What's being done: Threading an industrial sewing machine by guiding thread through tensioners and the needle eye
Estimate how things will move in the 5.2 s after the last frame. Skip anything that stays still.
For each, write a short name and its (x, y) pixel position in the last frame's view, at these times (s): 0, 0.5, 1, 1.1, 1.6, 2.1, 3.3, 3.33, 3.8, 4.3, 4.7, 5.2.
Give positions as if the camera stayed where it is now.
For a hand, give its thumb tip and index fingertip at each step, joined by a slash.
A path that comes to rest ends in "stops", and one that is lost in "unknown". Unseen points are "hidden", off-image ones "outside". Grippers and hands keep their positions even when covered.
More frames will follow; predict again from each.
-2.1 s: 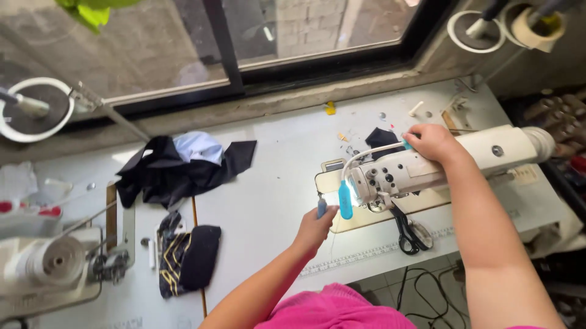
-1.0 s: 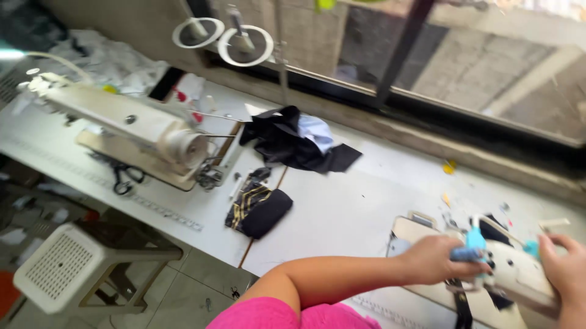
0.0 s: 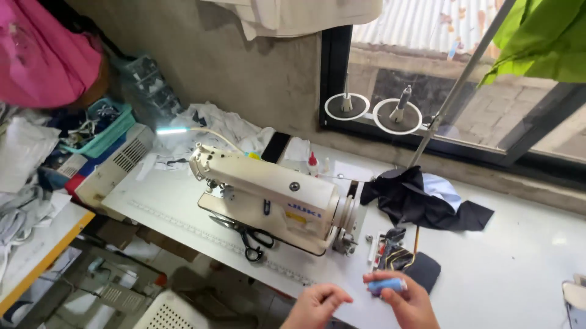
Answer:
light blue thread spool: (386, 286) (384, 225) (359, 77) (354, 70) (344, 66) (339, 81) stops
left hand: (348, 294)/(351, 301) (275, 264)/(280, 264) (242, 132)/(242, 135) (237, 97)/(241, 99) (239, 28)/(247, 29) (232, 73)/(237, 82) (239, 177)/(242, 160) (249, 195)/(259, 179) (247, 196)/(253, 189) (275, 163)/(290, 142) (319, 137)/(324, 136) (342, 107)/(351, 97)
right hand: (382, 292)/(375, 276) (375, 232)/(375, 214) (354, 90)/(358, 68) (353, 75)/(356, 53) (348, 73)/(340, 49) (348, 84)/(348, 65) (289, 229)/(281, 228) (287, 229)/(279, 228) (313, 214)/(311, 209) (303, 170)/(300, 163) (324, 134)/(324, 131) (344, 100)/(342, 97)

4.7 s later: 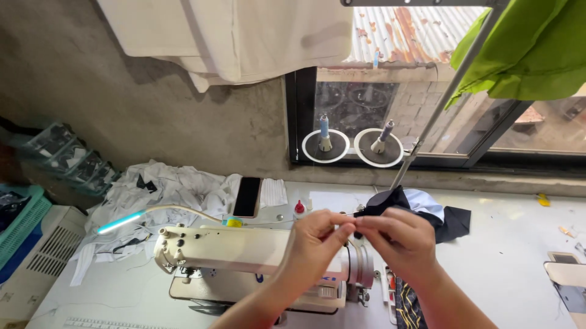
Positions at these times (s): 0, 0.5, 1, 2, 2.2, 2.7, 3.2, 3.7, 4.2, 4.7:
left hand: (354, 228)/(357, 223) (375, 189)/(378, 172) (347, 129)/(350, 129) (322, 17)/(329, 14) outside (336, 1)/(341, 3) (338, 3)/(344, 3) (323, 25)/(332, 29) (327, 34)/(328, 32) (330, 22)/(331, 19)
right hand: (360, 226)/(360, 223) (377, 181)/(375, 179) (354, 124)/(354, 123) (364, 51)/(367, 47) (360, 46)/(361, 44) (362, 51)/(364, 50) (359, 54)/(360, 51) (340, 40)/(339, 33) (336, 32)/(333, 32) (340, 30)/(338, 22)

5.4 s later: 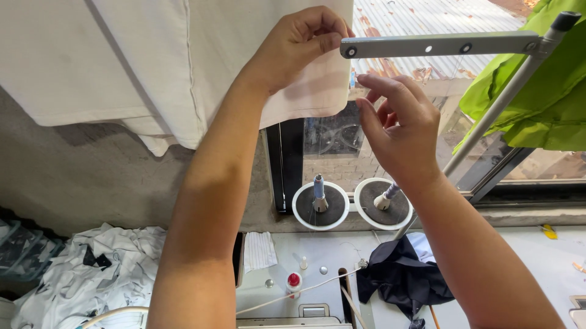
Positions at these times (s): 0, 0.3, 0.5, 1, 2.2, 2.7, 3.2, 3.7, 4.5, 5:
left hand: (345, 37)/(344, 40) (350, 39)/(351, 43) (350, 40)/(350, 45) (345, 40)/(344, 44) (336, 46)/(337, 47) (335, 41)/(336, 45) (337, 47)/(351, 35) (336, 43)/(340, 42) stops
right hand: (362, 98)/(361, 82) (362, 99)/(361, 84) (362, 99)/(361, 85) (360, 100)/(357, 88) (366, 54)/(359, 40) (369, 55)/(366, 46) (372, 59)/(366, 51) stops

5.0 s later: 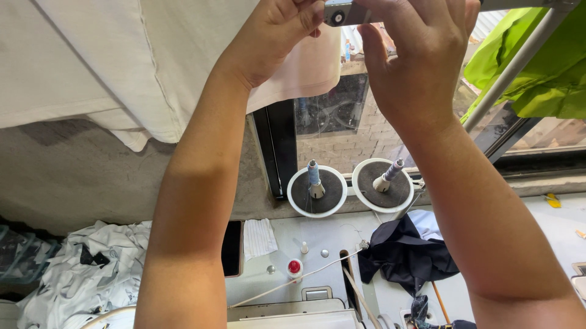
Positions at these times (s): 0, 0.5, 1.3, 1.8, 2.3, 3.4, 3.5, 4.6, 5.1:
left hand: (324, 5)/(331, 5) (323, 6)/(332, 6) (323, 8)/(326, 16) (325, 10)/(332, 11) (323, 7)/(324, 17) (325, 4)/(322, 8) (327, 4)/(326, 9) (334, 8)/outside unknown

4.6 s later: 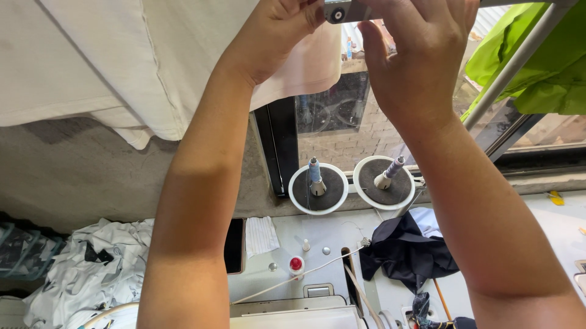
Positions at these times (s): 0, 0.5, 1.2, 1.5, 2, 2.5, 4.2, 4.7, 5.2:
right hand: (370, 24)/(369, 18) (371, 23)/(373, 15) (369, 14)/outside (377, 23)/outside (379, 48)/(382, 41) (398, 245)/(402, 242) unknown

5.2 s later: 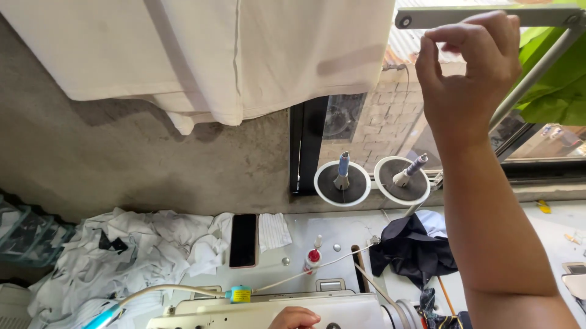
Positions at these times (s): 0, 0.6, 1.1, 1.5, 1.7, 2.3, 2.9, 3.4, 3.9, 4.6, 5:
left hand: outside/(315, 317) outside/(310, 315) (304, 327)/(305, 314) (300, 323)/(303, 315) (301, 324)/(303, 311) (371, 68)/(368, 23) (404, 38)/(404, 41) (371, 69)/(378, 70) outside outside outside
right hand: (430, 34)/(432, 40) (427, 29)/(421, 36) (432, 33)/(423, 36) (427, 28)/(419, 33) (425, 26)/(414, 33) (413, 17)/(416, 25) (412, 21)/(422, 25) (434, 31)/(441, 24) (371, 327)/(343, 315) outside outside

